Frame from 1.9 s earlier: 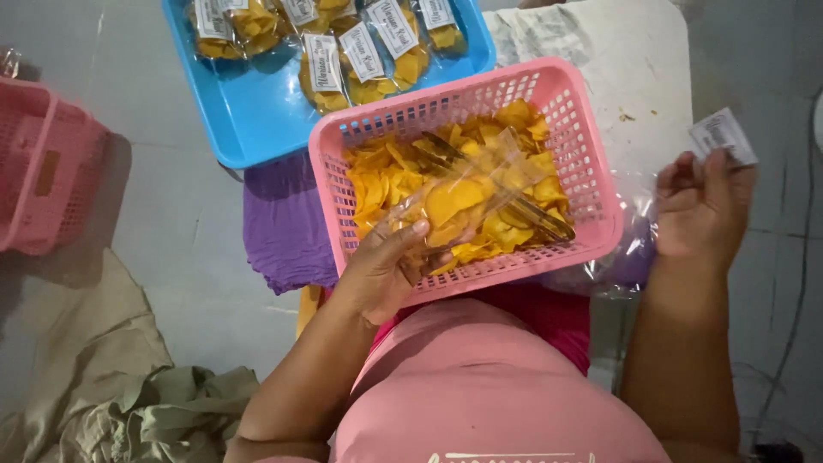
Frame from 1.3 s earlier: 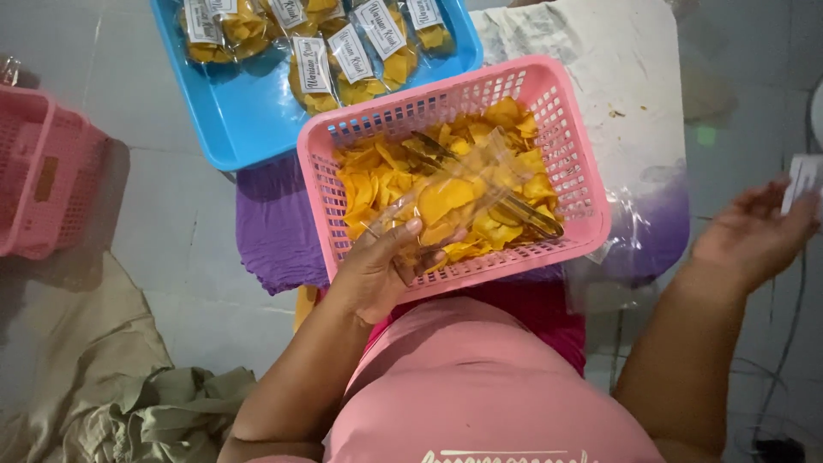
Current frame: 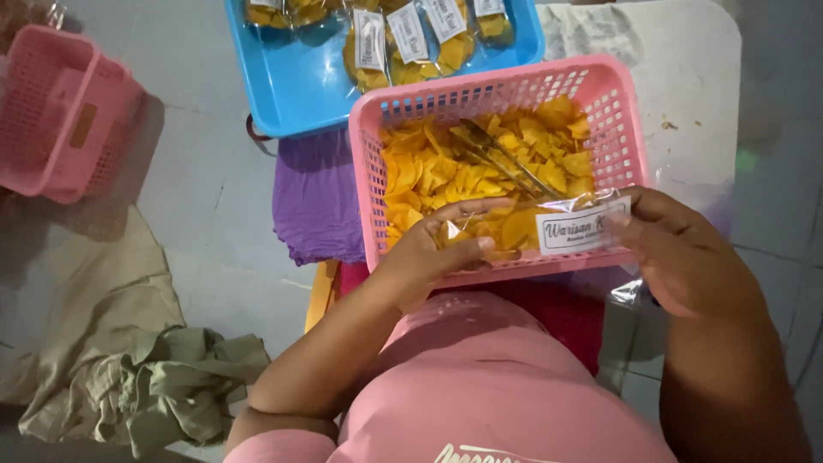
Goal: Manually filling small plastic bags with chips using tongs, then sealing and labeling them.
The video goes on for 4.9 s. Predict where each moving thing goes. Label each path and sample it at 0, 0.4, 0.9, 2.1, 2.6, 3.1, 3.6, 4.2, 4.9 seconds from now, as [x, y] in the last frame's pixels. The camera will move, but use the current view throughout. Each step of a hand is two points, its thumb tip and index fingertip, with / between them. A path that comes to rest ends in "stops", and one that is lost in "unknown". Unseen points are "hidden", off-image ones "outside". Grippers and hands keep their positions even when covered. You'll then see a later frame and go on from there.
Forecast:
clear plastic bag filled with chips: [525, 230] [518, 236] [519, 234] [521, 235] [521, 233] [519, 232] [528, 231] [521, 207] [554, 226]
white printed paper label: [581, 228] [558, 236] [552, 235] [524, 242] [515, 238] [514, 239] [514, 245] [505, 224] [547, 246]
left hand: [485, 249]/[504, 207] [487, 252]/[504, 211] [486, 238]/[506, 204] [468, 216]/[504, 200] [470, 218]/[504, 201] [493, 257]/[506, 201] [495, 250]/[505, 202] [479, 229]/[485, 191] [539, 226]/[546, 198]
right hand: [626, 224]/[598, 213] [581, 259]/[563, 235] [569, 250]/[554, 233] [570, 249]/[565, 232] [562, 242]/[569, 232] [556, 244]/[566, 223] [555, 243]/[557, 227] [580, 238]/[613, 186] [594, 230]/[604, 206]

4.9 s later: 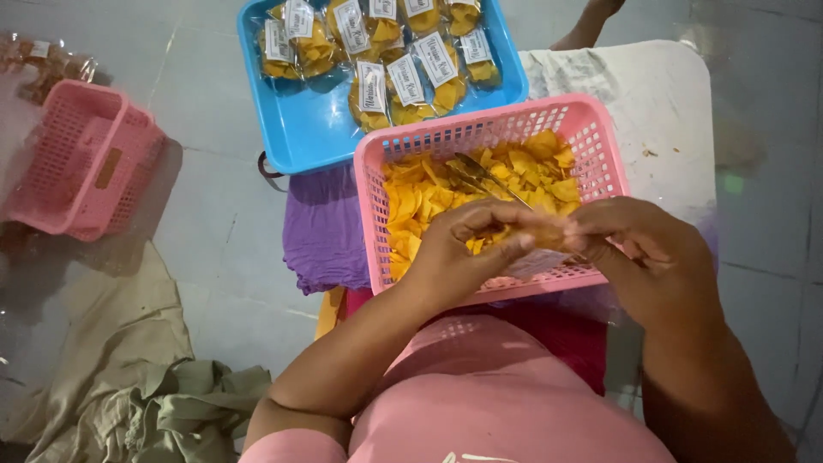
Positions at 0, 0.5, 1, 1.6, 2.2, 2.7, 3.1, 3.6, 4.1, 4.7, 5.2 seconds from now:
clear plastic bag filled with chips: [540, 244] [535, 235] [525, 234] [518, 229] [530, 240] [508, 195] [473, 59] [463, 79] [502, 70] stops
white printed paper label: [535, 262] [530, 250] [522, 252] [518, 242] [531, 253] [505, 205] [475, 59] [464, 79] [506, 68] stops
left hand: [526, 244]/[531, 219] [506, 229]/[500, 218] [495, 214]/[487, 212] [493, 234]/[499, 212] [509, 241]/[506, 208] [476, 153]/[480, 161] [452, 27]/[432, 20] [448, 51]/[434, 66] outside [588, 330]/[616, 308] [565, 324]/[592, 293]
right hand: [576, 247]/[583, 225] [571, 225]/[603, 178] [552, 217]/[559, 213] [545, 235]/[549, 213] [555, 222]/[563, 209] [588, 209]/[598, 165] [730, 240]/[745, 216] [729, 246]/[742, 225] [649, 281]/[670, 264] [666, 284]/[663, 269] [654, 269]/[645, 269]

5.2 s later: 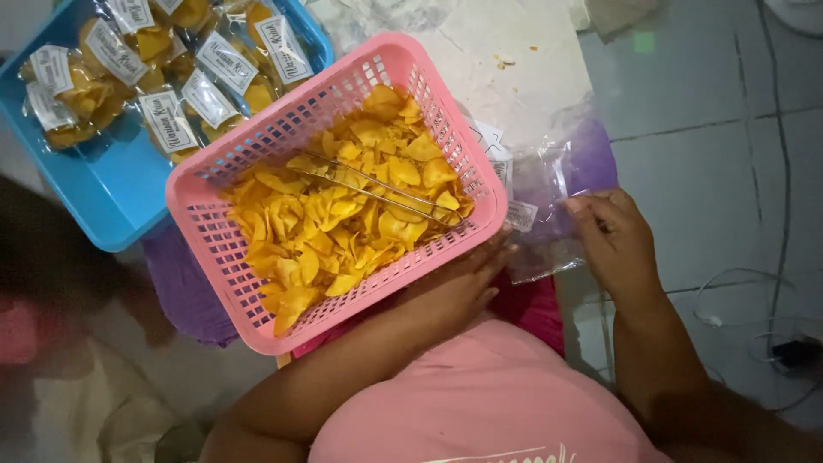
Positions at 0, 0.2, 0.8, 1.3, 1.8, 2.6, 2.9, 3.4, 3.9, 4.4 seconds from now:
small clear plastic bag: [547, 206] [548, 205] hidden hidden [410, 276] [403, 264] [400, 274] [421, 323] [419, 299] [406, 327]
left hand: [496, 292]/[515, 250] [497, 292]/[519, 248] [496, 289]/[510, 241] [488, 385]/[528, 360] [383, 287]/[377, 258] [381, 282]/[375, 281] [385, 286]/[371, 285] [406, 372]/[400, 358] [380, 335]/[379, 308] [376, 332]/[380, 320]
right hand: [570, 205]/[565, 205] [555, 217]/[566, 210] [648, 182]/[641, 175] [669, 273]/[685, 269] [473, 267]/[459, 262] [439, 261]/[436, 222] [428, 291]/[410, 259] [459, 332]/[440, 336] [465, 305]/[438, 294] [462, 334]/[427, 339]

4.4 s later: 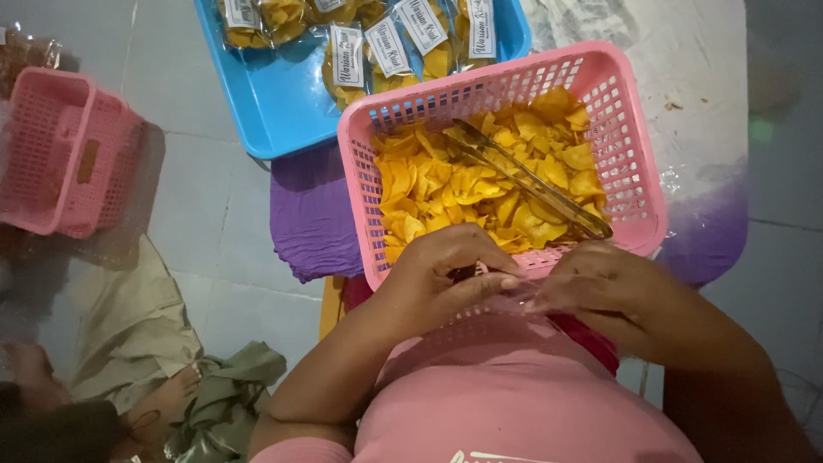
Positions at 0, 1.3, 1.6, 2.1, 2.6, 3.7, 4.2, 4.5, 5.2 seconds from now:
small clear plastic bag: [525, 293] [444, 241] [417, 208] [366, 191] [342, 187] [456, 215] [486, 204] [494, 217] [472, 178]
metal tongs: [530, 179] [530, 179] [530, 179] [517, 168] [606, 241] [521, 168] stops
left hand: [506, 286]/[515, 276] [424, 203]/[441, 162] [386, 185]/[397, 161] [335, 178]/[332, 135] [319, 176]/[315, 136] [417, 194]/[402, 147] [489, 258]/[471, 217] [487, 231]/[484, 210] [493, 244]/[503, 201]
right hand: [568, 316]/[532, 312] [498, 287]/[483, 245] [525, 278]/[504, 253] [559, 207]/[559, 175] [670, 273]/[653, 241] [512, 237]/[514, 189] [524, 219]/[523, 210] [514, 219]/[506, 213] [511, 245]/[507, 232]

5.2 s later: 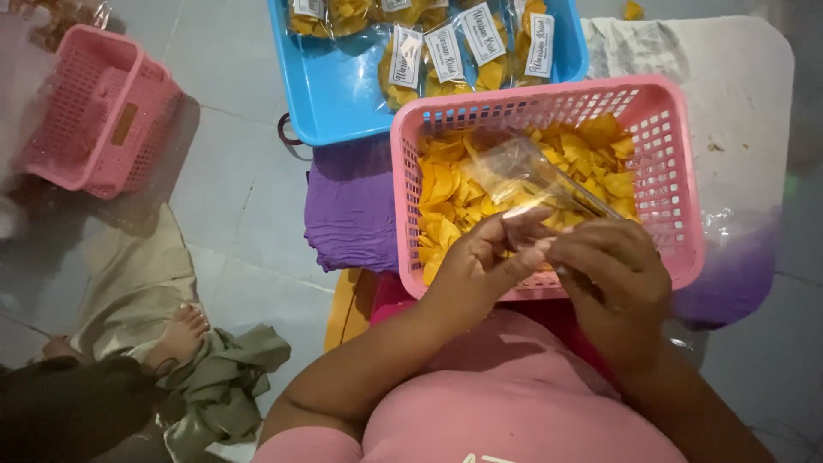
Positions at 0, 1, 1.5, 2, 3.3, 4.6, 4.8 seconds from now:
small clear plastic bag: [521, 193] [485, 195] [502, 217] [536, 213] [486, 226] [389, 191] [390, 194]
metal tongs: [579, 193] [579, 193] [579, 193] [579, 193] [579, 193] [602, 262] [594, 261]
left hand: [535, 259]/[546, 219] [499, 207]/[499, 210] [531, 223]/[518, 235] [509, 223]/[520, 222] [479, 231]/[456, 147] [337, 148]/[340, 131] [342, 151]/[345, 132]
right hand: [550, 263]/[550, 249] [553, 238]/[546, 230] [561, 243]/[558, 228] [562, 234]/[576, 236] [517, 263]/[517, 262] [663, 304]/[639, 278] [648, 298]/[628, 284]

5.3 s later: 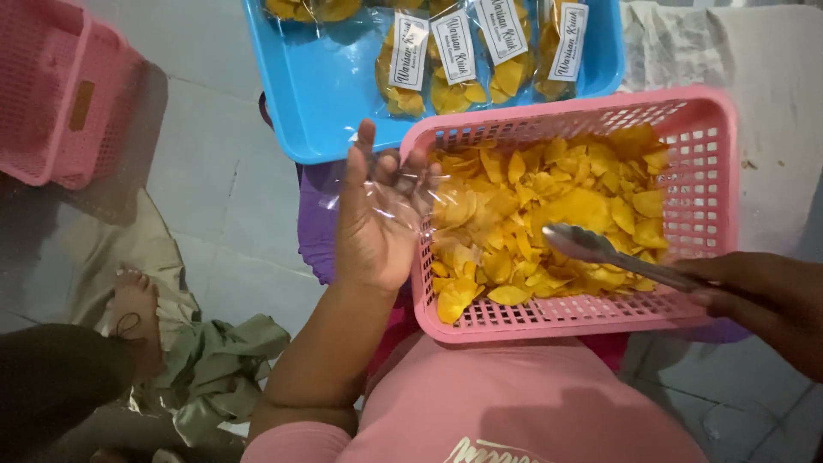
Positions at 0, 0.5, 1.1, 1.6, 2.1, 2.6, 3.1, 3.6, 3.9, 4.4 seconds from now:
small clear plastic bag: [405, 203] [423, 193] [429, 202] [436, 197] [438, 195] [420, 196] [414, 188] [438, 182] [460, 172] [485, 172]
metal tongs: [637, 266] [649, 284] [605, 259] [617, 241] [627, 240] [595, 242] [592, 240] [591, 254] stops
large round yellow chip: [575, 213] [586, 239] [521, 219] [527, 199] [533, 193] [504, 186] [487, 171] [478, 175] [496, 171] [497, 175]
left hand: [351, 157]/[366, 123] [378, 162]/[396, 122] [412, 178]/[421, 138] [402, 163]/[423, 134] [407, 166]/[424, 127] [441, 177]/[441, 124] [459, 183]/[461, 137] [489, 199]/[496, 176] [456, 195]/[486, 171] [480, 191]/[491, 182]
right hand: [710, 299]/[687, 272] [742, 310]/[711, 280] [701, 281]/[661, 258] [719, 268]/[693, 245] [727, 271]/[703, 246] [674, 270]/[656, 248] [666, 271]/[646, 246] [658, 281]/[639, 261] [673, 281]/[654, 263] [662, 279]/[637, 256]

